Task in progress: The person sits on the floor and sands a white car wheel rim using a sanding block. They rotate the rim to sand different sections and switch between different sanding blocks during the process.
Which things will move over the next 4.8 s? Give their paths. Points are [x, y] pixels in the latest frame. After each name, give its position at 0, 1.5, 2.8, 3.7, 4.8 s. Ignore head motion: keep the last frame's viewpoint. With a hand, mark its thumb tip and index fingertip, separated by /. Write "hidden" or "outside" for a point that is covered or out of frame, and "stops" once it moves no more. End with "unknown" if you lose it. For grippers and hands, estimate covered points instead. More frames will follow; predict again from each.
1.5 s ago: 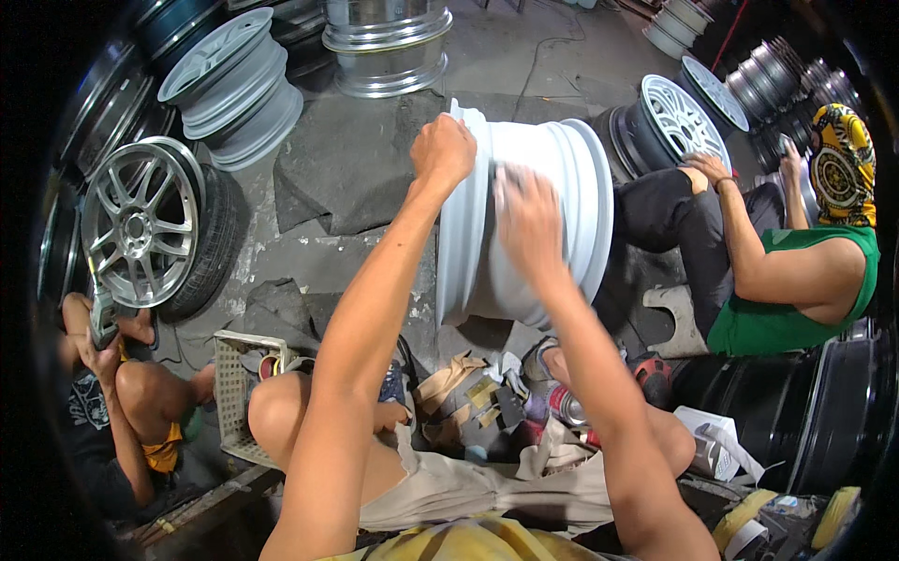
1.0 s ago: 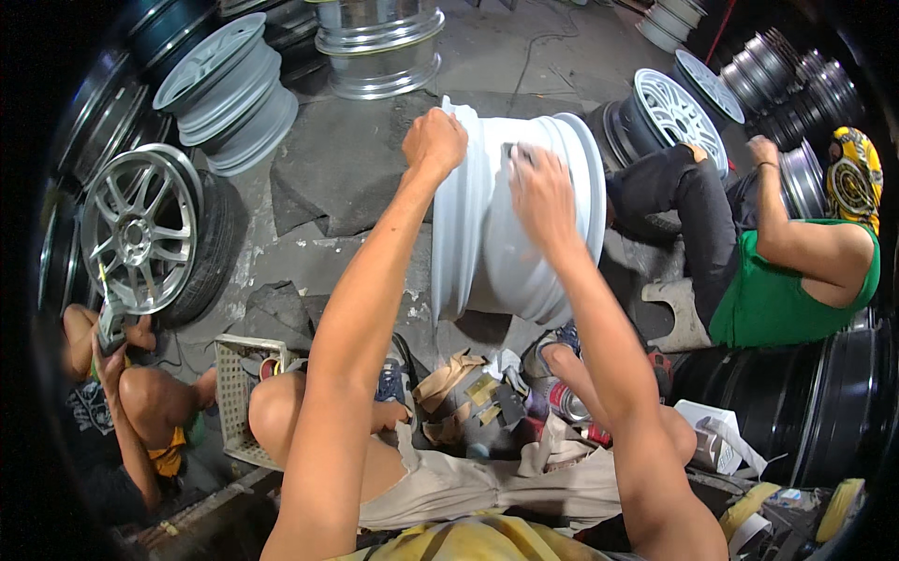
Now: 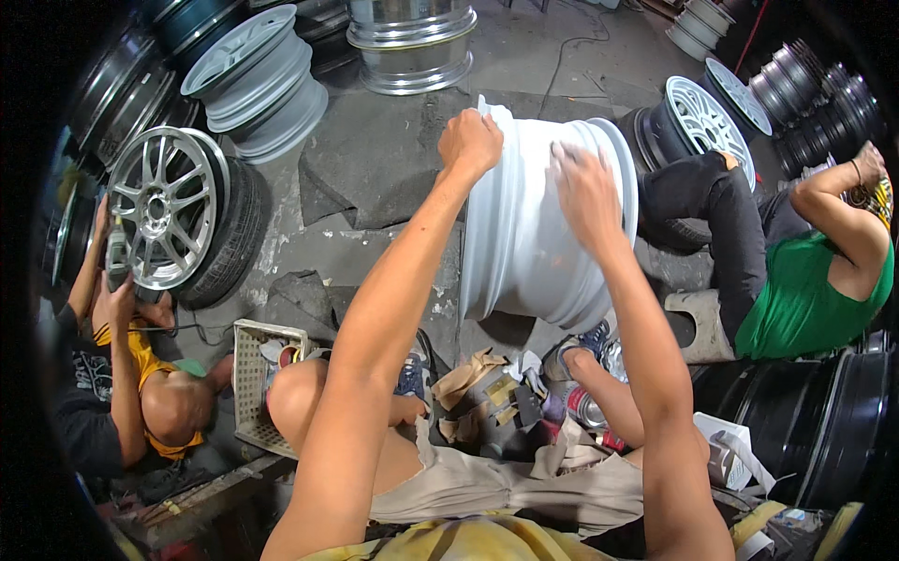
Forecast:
white car wheel rim: [548, 219] [545, 219] [550, 233] [544, 215] [555, 254]
dark gray sanding block: [565, 156] [552, 237] [575, 161] [594, 273] [537, 373]
left hand: [492, 118]/[480, 130] [481, 117]/[472, 131] [479, 140]/[477, 156] [480, 99]/[475, 117] [474, 246]/[469, 284]
right hand: [562, 187]/[559, 163] [545, 247]/[544, 214] [572, 170]/[571, 158] [591, 282]/[602, 252] [537, 369]/[538, 369]

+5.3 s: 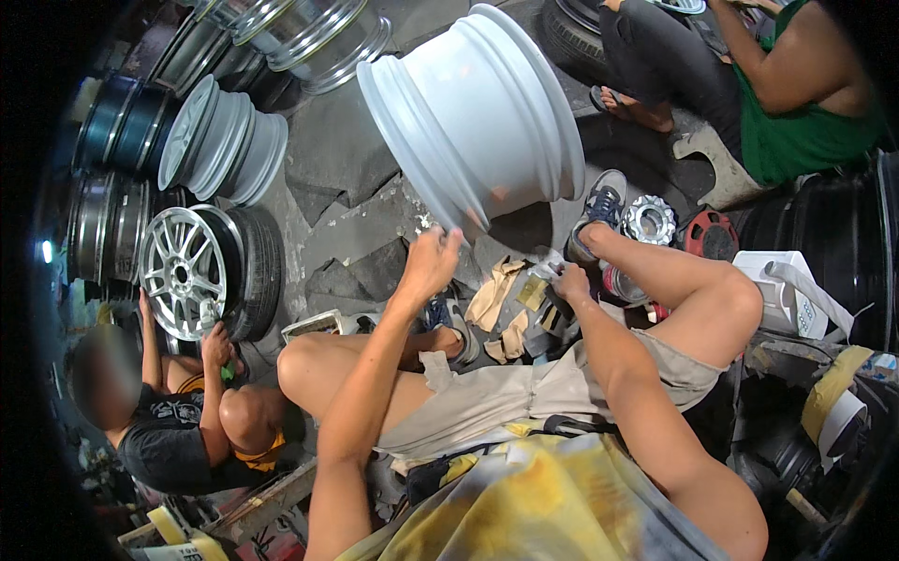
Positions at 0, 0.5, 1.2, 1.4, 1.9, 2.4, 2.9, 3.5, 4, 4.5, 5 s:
yellow and gray sanding block: hidden hidden hidden hidden hidden hidden [555, 266] [507, 283] [490, 245] [499, 211] [505, 196]
left hand: [459, 230]/[450, 247] [435, 98]/[427, 85] [399, 85]/[405, 81] [377, 90]/[379, 84] [374, 98]/[374, 95] [369, 100]/[366, 97] [365, 108]/[362, 107] [368, 109]/[369, 107] [480, 220]/[474, 222] [469, 183]/[474, 199] [474, 182]/[476, 200]
right hand: [556, 275]/[560, 272] [524, 300]/[528, 300] [578, 291]/[587, 284] [577, 294]/[580, 280] [553, 304]/[565, 282] [543, 347]/[537, 328] [557, 274]/[553, 259] [512, 274]/[512, 271] [506, 221]/[503, 217] [504, 203]/[503, 192] [516, 195]/[512, 182]

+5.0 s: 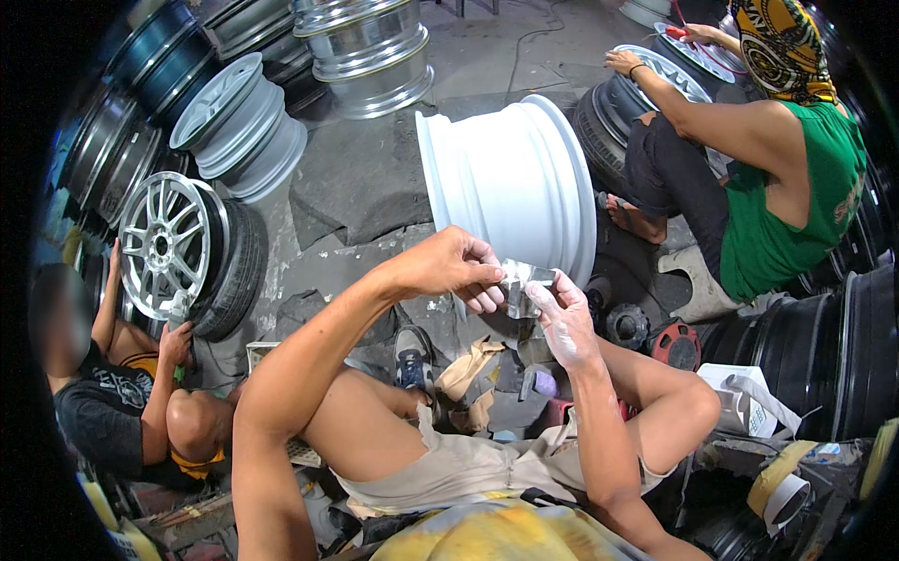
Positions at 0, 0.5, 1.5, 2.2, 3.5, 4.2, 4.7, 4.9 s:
yellow and gray sanding block: [524, 289] [524, 285] [510, 167] [505, 165] [522, 198] [525, 174] [528, 194] [523, 175]
left hand: [504, 272]/[498, 287] [507, 274]/[501, 281] [438, 126]/[430, 140] stops
right hand: [531, 290]/[529, 277] [533, 290]/[529, 280] [510, 184]/[504, 164] [505, 181]/[500, 160] [522, 206]/[517, 184] [529, 191]/[522, 168] [526, 206]/[524, 189] [530, 190]/[525, 167]

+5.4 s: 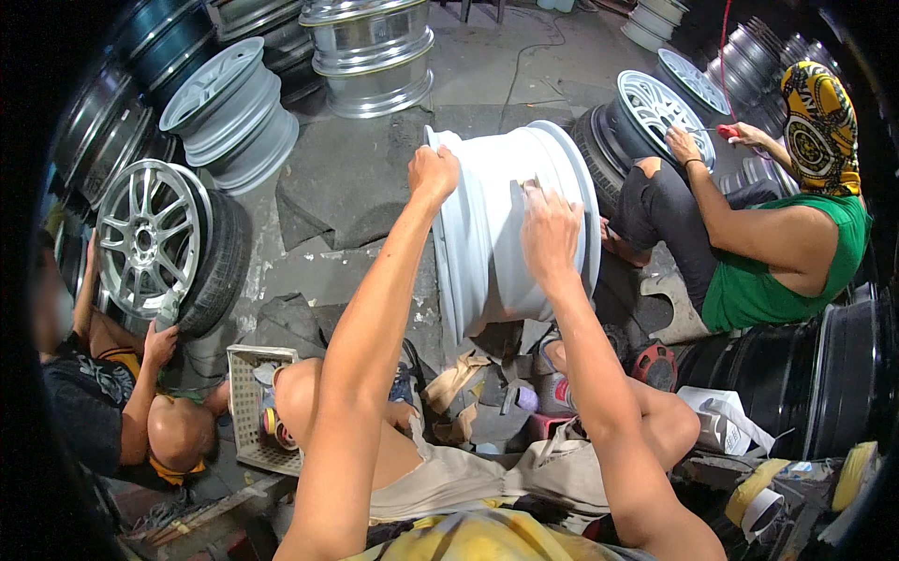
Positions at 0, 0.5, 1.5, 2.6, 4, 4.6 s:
yellow and gray sanding block: [532, 191] [530, 214] [526, 193] [561, 214] [538, 224] [532, 228]
right hand: [536, 207]/[531, 184] [534, 231]/[529, 206] [530, 218]/[526, 197] [581, 214]/[556, 216] [529, 232]/[531, 214] [523, 239]/[526, 219]

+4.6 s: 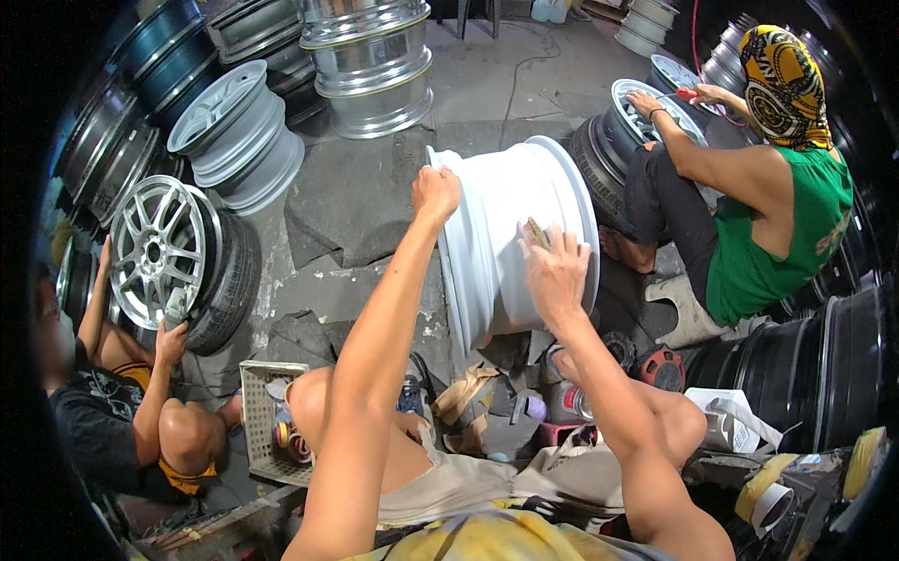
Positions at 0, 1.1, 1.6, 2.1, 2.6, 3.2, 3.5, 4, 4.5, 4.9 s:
yellow and gray sanding block: [535, 234] [589, 241] [572, 251] [547, 239] [543, 237] [522, 214] [521, 216] [528, 223] [524, 239] [523, 225]
right hand: [527, 245]/[530, 226] [582, 246]/[574, 237] [571, 250]/[568, 243] [543, 244]/[547, 220] [543, 250]/[545, 227] [537, 240]/[532, 212] [533, 239]/[530, 211] [540, 242]/[535, 214] stops

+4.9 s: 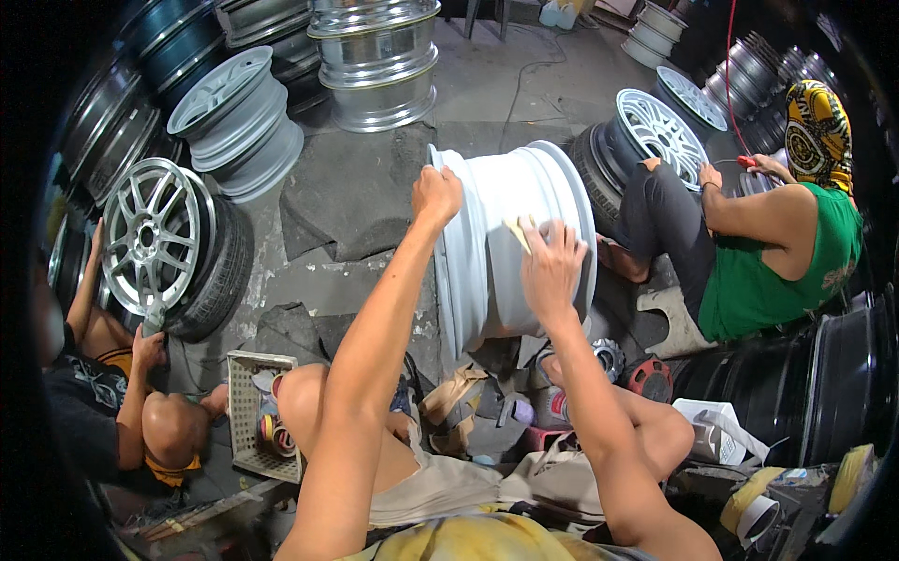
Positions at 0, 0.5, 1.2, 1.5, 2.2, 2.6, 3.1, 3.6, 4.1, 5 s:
yellow and gray sanding block: [520, 233] [519, 250] [510, 229] [509, 234] [522, 234] [531, 257] [536, 220] [532, 245] [532, 228] [531, 227]
right hand: [533, 254]/[528, 225] [525, 253]/[524, 233] [512, 249]/[512, 224] [514, 252]/[511, 224] [528, 252]/[528, 225] [533, 261]/[533, 233] [542, 247]/[541, 218] [541, 257]/[535, 232] [544, 250]/[540, 222] [537, 251]/[532, 225]

